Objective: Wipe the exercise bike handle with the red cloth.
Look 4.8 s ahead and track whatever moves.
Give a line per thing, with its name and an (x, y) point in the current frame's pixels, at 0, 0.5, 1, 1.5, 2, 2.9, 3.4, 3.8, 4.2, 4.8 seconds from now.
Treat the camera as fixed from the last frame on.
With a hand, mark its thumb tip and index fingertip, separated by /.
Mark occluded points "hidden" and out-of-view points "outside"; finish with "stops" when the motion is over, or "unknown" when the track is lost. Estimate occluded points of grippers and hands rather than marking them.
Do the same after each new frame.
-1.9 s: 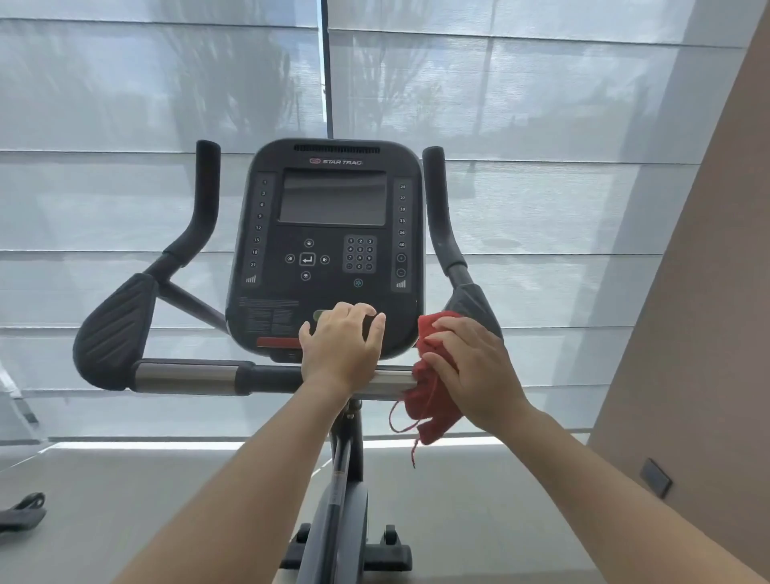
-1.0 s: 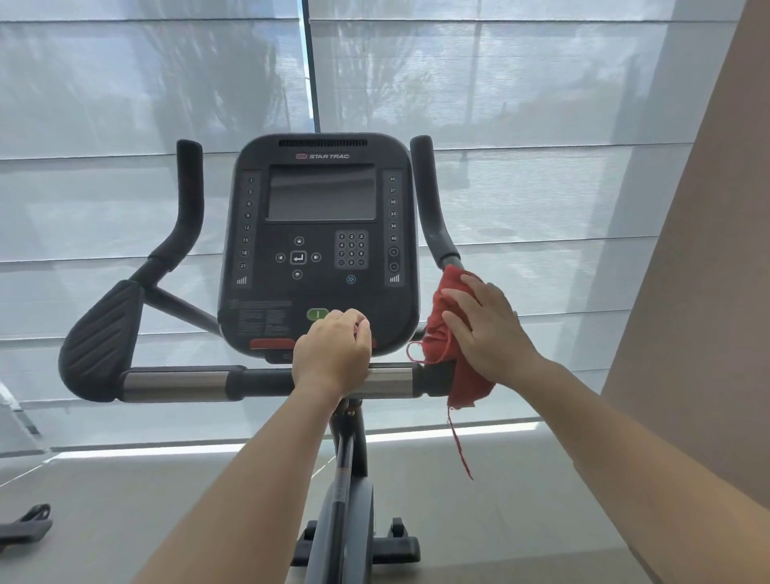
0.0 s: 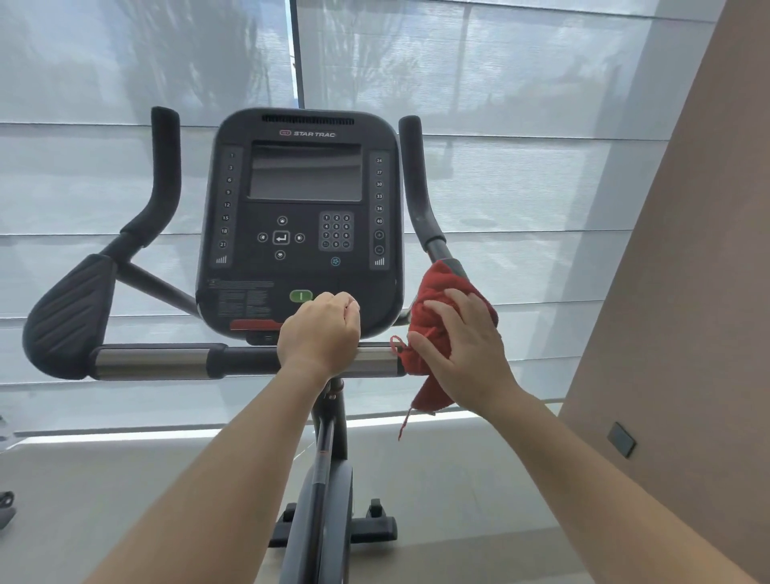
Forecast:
red cloth: (438, 328) (439, 319) (440, 307) (440, 309) (438, 314) (437, 313) (437, 310) (441, 314) (442, 313) (435, 299)
right hand: (414, 330)/(423, 302) (426, 312)/(425, 290) (422, 272)/(427, 254) (423, 271)/(435, 248) (410, 292)/(423, 264) (410, 282)/(415, 301) (417, 283)/(412, 295) (429, 302)/(417, 308) (429, 298)/(416, 301) (422, 286)/(412, 286)

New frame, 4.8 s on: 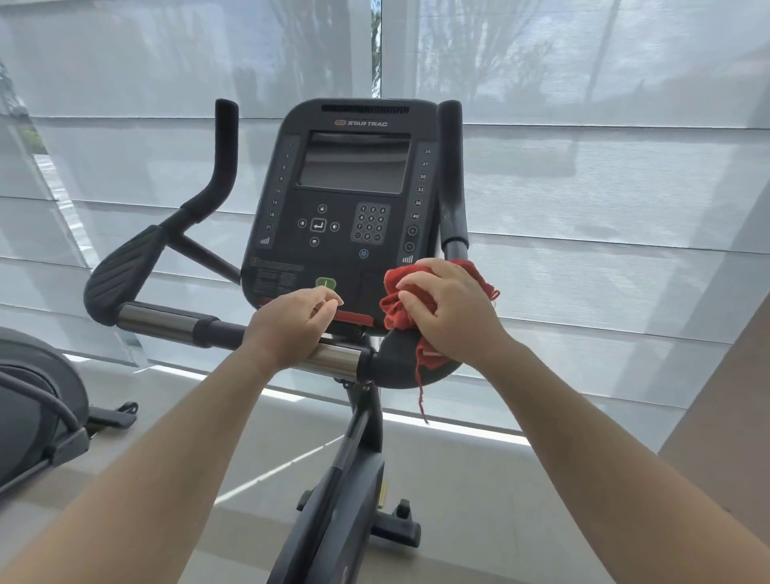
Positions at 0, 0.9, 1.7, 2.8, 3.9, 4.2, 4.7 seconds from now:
red cloth: (421, 306) (439, 242) (433, 251) (442, 175) (439, 142) (437, 136) (452, 187)
left hand: (328, 296)/(340, 301) (408, 238)/(408, 223) (391, 266)/(389, 239) (402, 251)/(401, 220) stops
right hand: (405, 290)/(400, 288) (443, 232)/(436, 213) (438, 245)/(423, 237) (450, 159)/(450, 123) (421, 110)/(420, 107) (432, 111)/(428, 103) (454, 167)/(461, 143)

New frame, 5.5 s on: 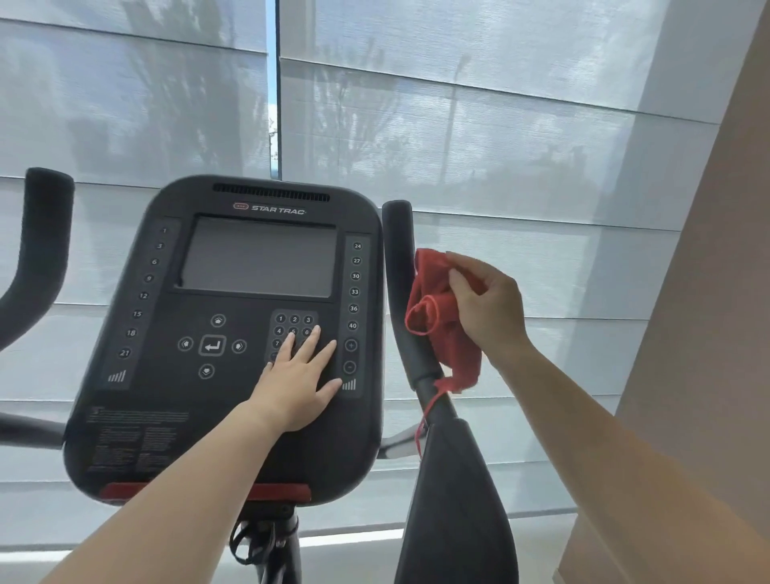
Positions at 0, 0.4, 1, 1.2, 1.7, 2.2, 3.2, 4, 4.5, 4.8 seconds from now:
red cloth: (442, 315) (420, 332) (432, 370) (406, 366) (423, 384) (450, 396) (374, 243) (393, 305) (406, 353) (440, 358)
left hand: (338, 376)/(334, 336) (340, 376)/(335, 335) (338, 379)/(334, 339) (336, 377)/(330, 338) (338, 366)/(329, 330) (472, 371)/(469, 335) (366, 192)/(362, 203) (399, 274)/(397, 266) (417, 333)/(412, 303) (478, 393)/(476, 343)
right hand: (451, 274)/(443, 254) (424, 314)/(415, 289) (431, 338)/(417, 314) (402, 361)/(389, 338) (425, 357)/(413, 342) (493, 314)/(477, 304) (419, 181)/(395, 189) (426, 190)/(392, 188) (448, 206)/(407, 203) (511, 255)/(462, 260)

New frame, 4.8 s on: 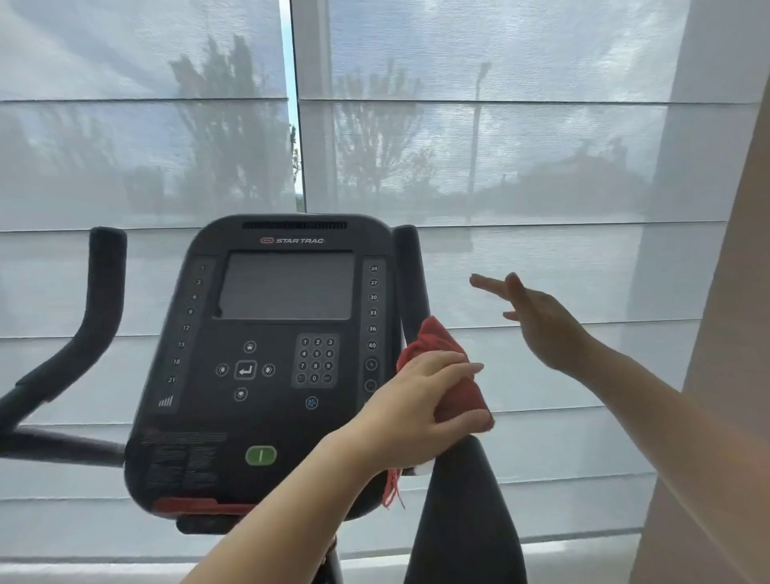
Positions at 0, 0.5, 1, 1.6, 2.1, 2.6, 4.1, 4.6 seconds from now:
red cloth: (448, 376) (446, 395) (439, 404) (482, 369) (460, 290) (452, 322) (494, 391) (442, 402)
left hand: (484, 410)/(484, 359) (453, 399)/(436, 360) (377, 378)/(394, 351) (375, 372)/(390, 349) (397, 264)/(403, 229) (399, 262)/(394, 225) (365, 382)/(368, 360) (375, 384)/(375, 362)
right hand: (509, 271)/(468, 278) (470, 363)/(451, 339) (433, 409)/(428, 389) (481, 328)/(475, 322) (453, 248)/(448, 243) (434, 281)/(427, 269) (480, 322)/(456, 314) (426, 432)/(418, 380)

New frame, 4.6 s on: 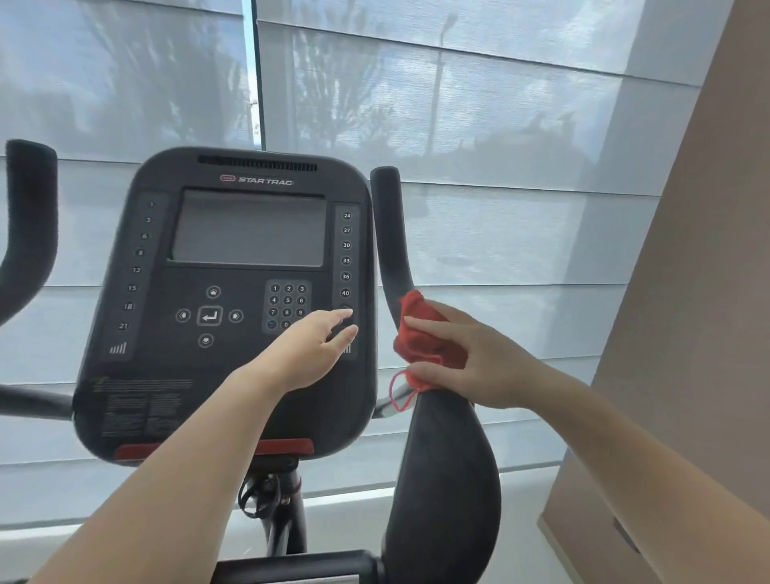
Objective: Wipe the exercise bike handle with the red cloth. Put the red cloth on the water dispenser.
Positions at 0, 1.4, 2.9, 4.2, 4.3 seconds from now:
red cloth: (423, 340) (429, 384) hidden hidden hidden
left hand: (353, 326)/(352, 307) (354, 337)/(355, 331) unknown
right hand: (409, 366)/(400, 320) (426, 408)/(395, 391) unknown

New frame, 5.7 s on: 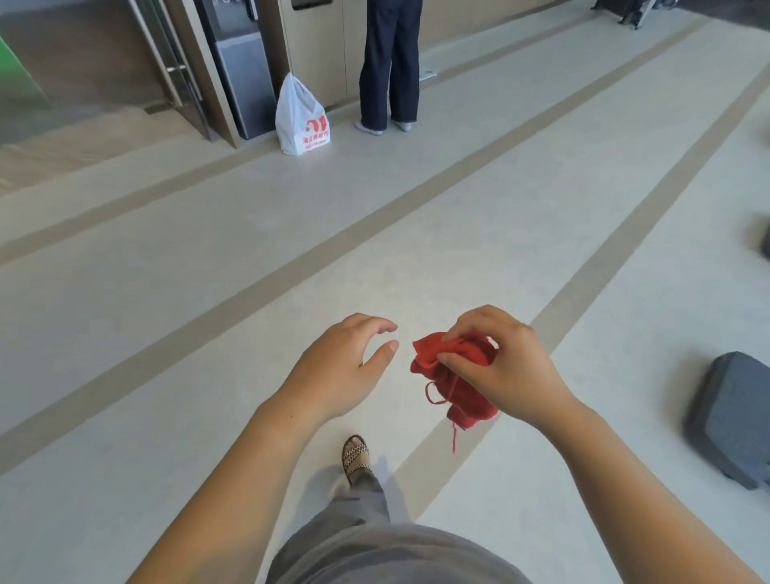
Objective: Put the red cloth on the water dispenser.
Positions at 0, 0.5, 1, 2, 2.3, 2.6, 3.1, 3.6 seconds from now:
red cloth: (456, 374) (385, 144) (354, 45) outside outside outside outside outside
left hand: (394, 340)/(399, 325) (346, 133)/(352, 132) (328, 37)/(331, 40) outside outside outside outside outside
right hand: (441, 357)/(444, 345) (379, 138)/(381, 127) (349, 46)/(348, 37) outside outside outside outside outside

